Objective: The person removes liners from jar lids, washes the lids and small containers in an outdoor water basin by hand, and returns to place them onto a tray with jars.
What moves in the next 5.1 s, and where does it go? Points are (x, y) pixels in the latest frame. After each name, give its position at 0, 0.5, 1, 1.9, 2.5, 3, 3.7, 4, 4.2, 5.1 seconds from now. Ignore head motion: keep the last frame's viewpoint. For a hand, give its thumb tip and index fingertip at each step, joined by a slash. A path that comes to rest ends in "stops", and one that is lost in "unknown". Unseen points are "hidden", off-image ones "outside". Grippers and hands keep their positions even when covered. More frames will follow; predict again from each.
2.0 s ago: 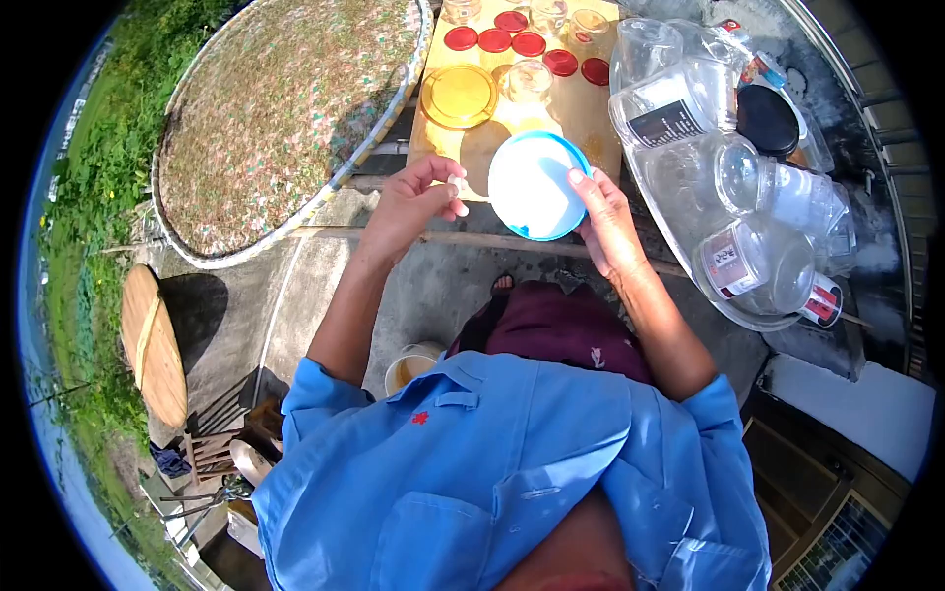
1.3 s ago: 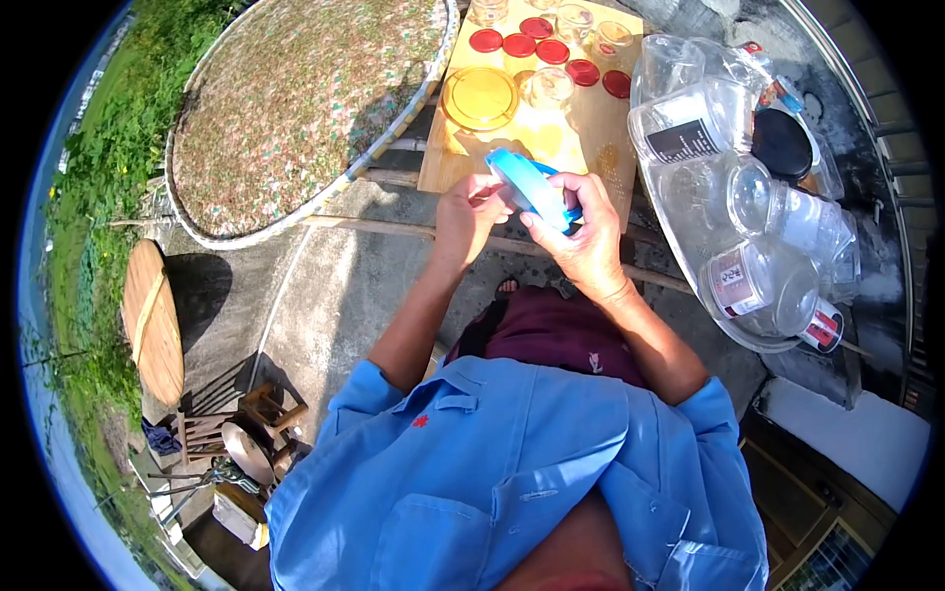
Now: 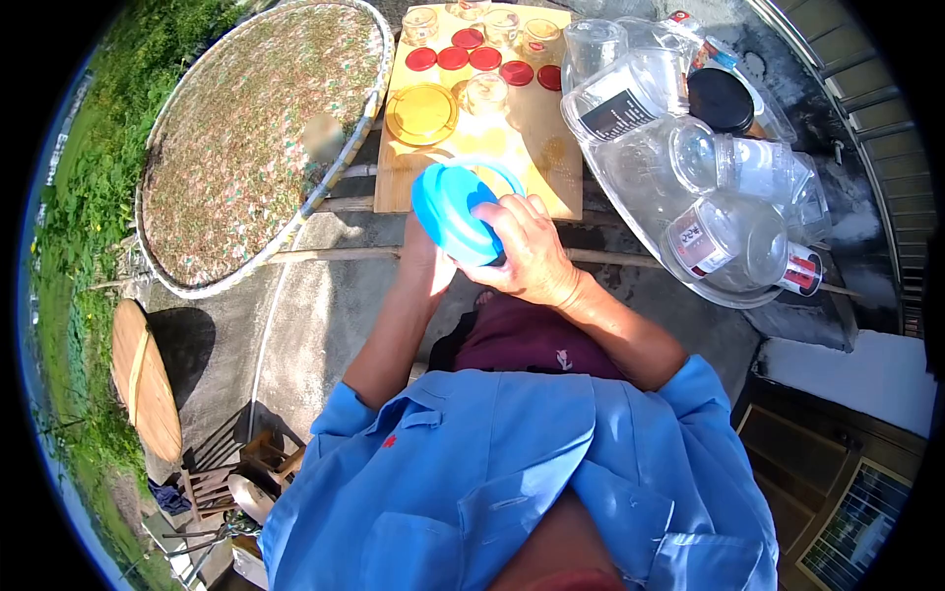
blue plastic lid with handle: (458, 213) (462, 207) (472, 202) (564, 232) (792, 87) (746, 74) (764, 106) stops
round white lid liner: hidden hidden hidden hidden (462, 269) (434, 292) (420, 275) (426, 261) (470, 242) (486, 225)
left hand: (432, 186)/(458, 175) (436, 190)/(469, 179) (433, 199)/(463, 178) (496, 208)/(506, 181) (416, 285)/(424, 252) (393, 309)/(392, 309) (377, 293)/(385, 267) (385, 271)/(404, 227) (419, 243)/(453, 196) (495, 253)/(478, 222)
right hand: (474, 262)/(483, 211) (470, 258)/(491, 206) (491, 262)/(499, 202) (576, 303)/(608, 229) (795, 105)/(813, 84) (753, 95)/(765, 73) (781, 80)/(787, 80) (777, 122)/(770, 96) (598, 252)/(580, 187) (494, 219)/(480, 211)

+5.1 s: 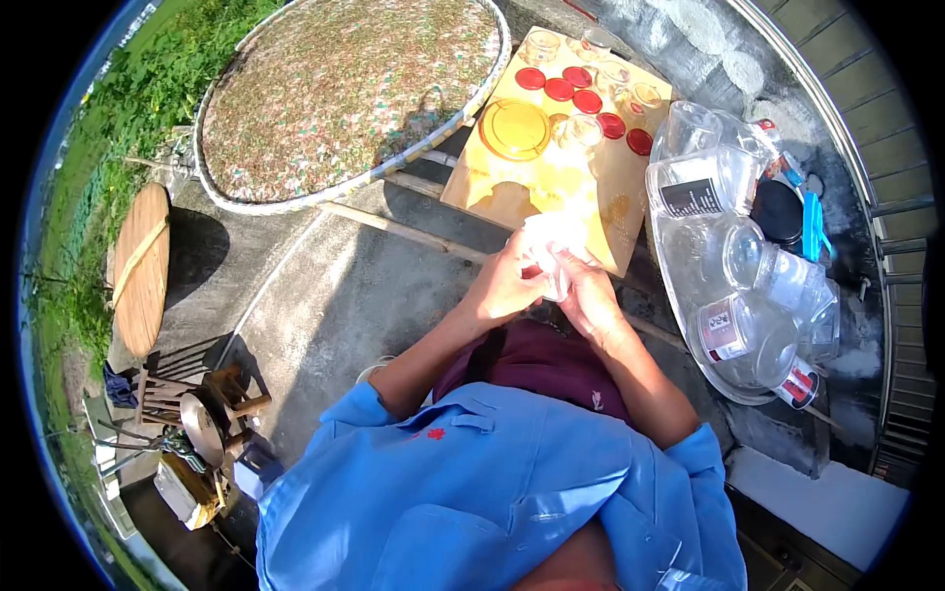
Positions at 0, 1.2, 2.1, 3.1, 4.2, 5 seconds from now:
round white lid liner: (549, 251) (578, 238) (534, 264) (611, 462) (722, 448) (722, 448)
left hand: (549, 279)/(542, 246) (505, 282)/(512, 242) (565, 324)/(579, 273) (531, 320)/(537, 317) (473, 365)/(475, 356) (519, 163)/(537, 105)
right hand: (559, 249)/(548, 237) (568, 254)/(561, 238) (594, 293)/(577, 300) (662, 455)/(653, 460) (678, 424)/(676, 419) (634, 438)/(633, 433)

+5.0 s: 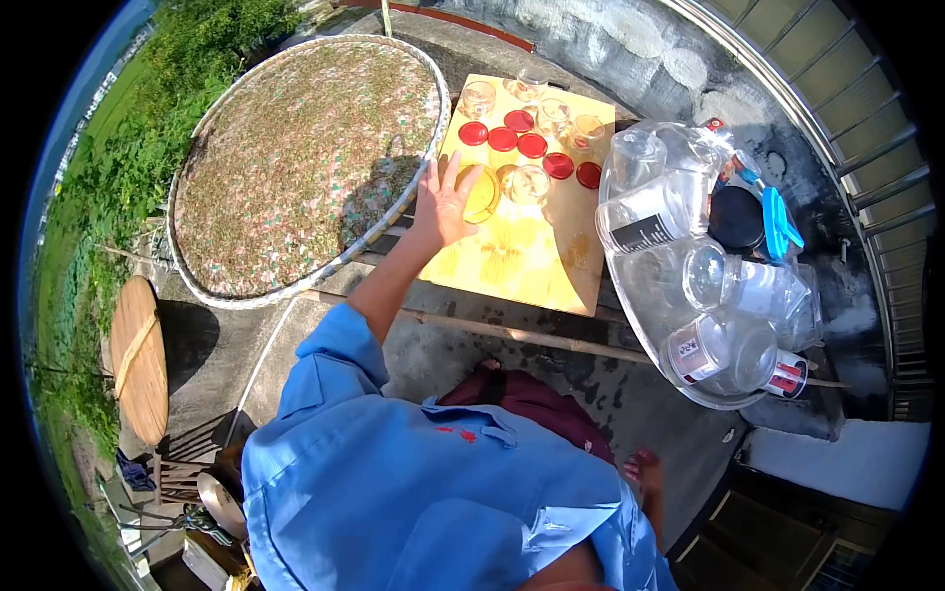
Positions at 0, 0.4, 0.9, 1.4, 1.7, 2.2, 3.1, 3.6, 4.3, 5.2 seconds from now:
shiny gold lid: (474, 194) (471, 189) (510, 121) (532, 116) stops
large orange-red lid: hidden hidden (461, 190) (461, 190) (461, 190) (463, 191) (476, 143) stops
small clear glass jar: (529, 185) (529, 185) (529, 185) (529, 185) (529, 185) (529, 185) (529, 185) (537, 184) (574, 169) (578, 164)
left hand: (473, 226)/(479, 166) (472, 221)/(473, 175) (515, 153)/(501, 107) (541, 137)/(514, 104) (541, 142)/(520, 112) (475, 213)/(486, 169) (489, 155)/(490, 110) (545, 207)/(532, 163) (582, 191)/(564, 151) (565, 193)/(560, 152)
right hand: (636, 455)/(635, 450) (603, 501)/(604, 496) (612, 490)/(614, 483) (593, 510)/(593, 505) (600, 502)/(600, 498) (604, 496)/(603, 491) (599, 493)/(602, 484) (602, 486)/(603, 481) (599, 497)/(599, 493) (589, 494)/(589, 490)

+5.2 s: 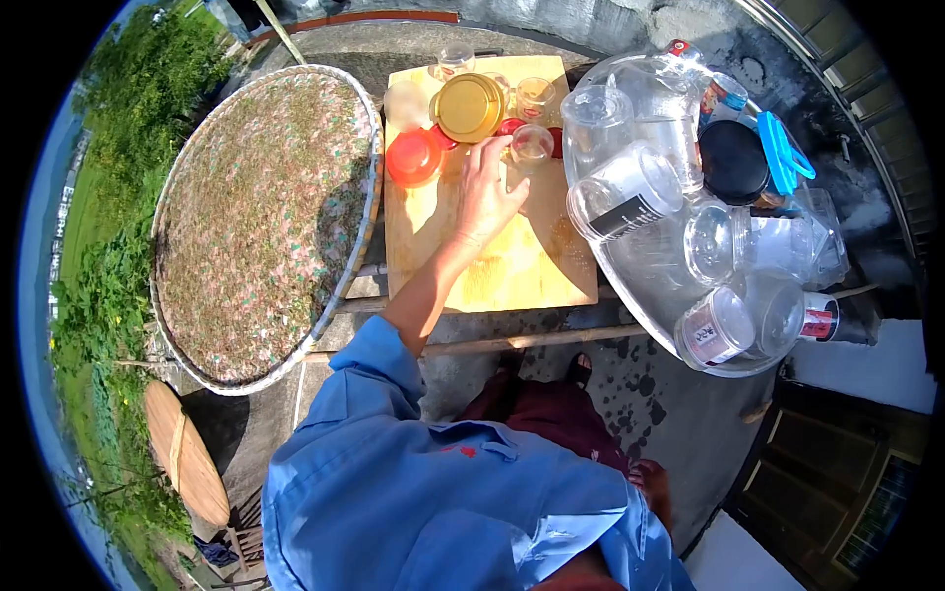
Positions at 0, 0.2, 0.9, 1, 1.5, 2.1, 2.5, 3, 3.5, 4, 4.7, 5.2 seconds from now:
small clear glass jar: (532, 145) (533, 146) (508, 30) (508, 37) (501, 53) hidden hidden hidden hidden hidden hidden hidden
left hand: (526, 183)/(506, 138) (539, 168)/(529, 129) (521, 30)/outside (523, 37)/outside (515, 63)/(503, 28) (559, 168)/(558, 161) (673, 476)/(677, 472) (681, 535)/(681, 535) outside outside outside outside
right hand: (638, 465)/(637, 460) (629, 468)/(629, 464) (642, 462)/(640, 457) (640, 466)/(639, 461) (634, 478)/(632, 475) (635, 480)/(633, 475) (590, 535)/(587, 531) (496, 578)/(494, 573) (484, 587)/(484, 584) outside outside outside

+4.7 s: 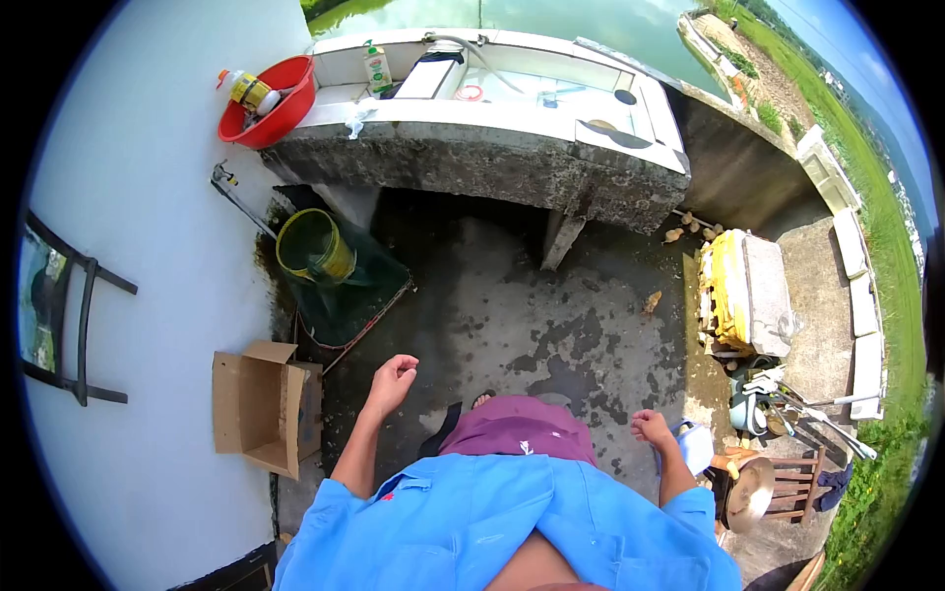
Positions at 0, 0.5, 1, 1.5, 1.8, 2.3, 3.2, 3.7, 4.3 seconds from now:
clear lid with orange handle: (470, 93) (470, 93) (470, 93) (497, 85) (512, 85) (527, 93) (497, 114) (497, 116) (506, 80)
dull gold lid: (601, 126) (601, 126) (601, 126) (601, 126) (601, 126) (601, 126) (601, 126) (570, 129) (567, 99)
left hand: (413, 371)/(415, 361) (457, 153)/(457, 147) (457, 103)/(454, 119) (493, 83)/(497, 83) (504, 89)/(511, 90) (521, 87)/(519, 101) (500, 106)/(491, 108) (493, 105)/(495, 110) (490, 71)/(499, 74)
right hand: (632, 424)/(632, 418) (655, 175)/(650, 173) (535, 86)/(532, 90) (511, 88)/(510, 97) (525, 84)/(525, 90) (532, 92)/(540, 92) (551, 115)/(558, 104) (562, 124)/(573, 127) (584, 99)/(575, 100)

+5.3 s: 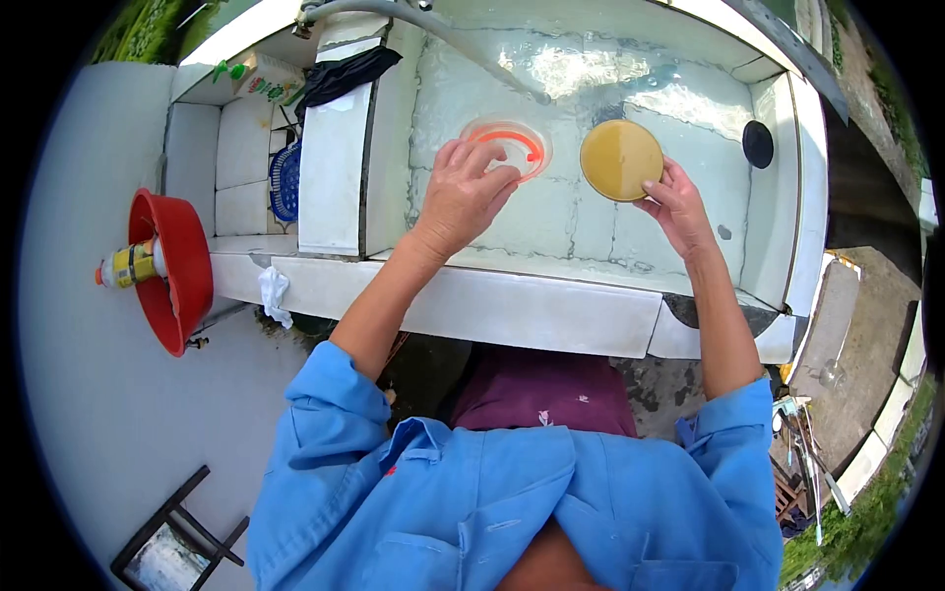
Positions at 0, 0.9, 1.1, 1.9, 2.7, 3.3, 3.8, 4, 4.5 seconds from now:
clear lid with orange handle: (505, 151) (540, 137) (532, 150) (518, 147) (519, 144) (484, 147) (488, 143) (505, 160) (461, 180)
dull gold lid: (622, 160) (576, 162) (568, 163) (555, 184) (549, 183) (571, 172) (586, 124) (558, 103) (473, 140)
left hand: (510, 190)/(513, 182) (563, 149)/(559, 143) (563, 167)/(560, 155) (541, 149)/(542, 144) (509, 167)/(510, 158) (493, 162)/(505, 141) (490, 109)/(483, 97) (492, 99)/(507, 101) (462, 135)/(451, 123)
right hand: (653, 184)/(648, 162) (569, 119)/(553, 131) (558, 141)/(565, 144) (537, 127)/(529, 142) (551, 138)/(551, 144) (589, 145)/(585, 150) (611, 110)/(601, 107) (590, 92)/(570, 85) (626, 184)/(632, 174)

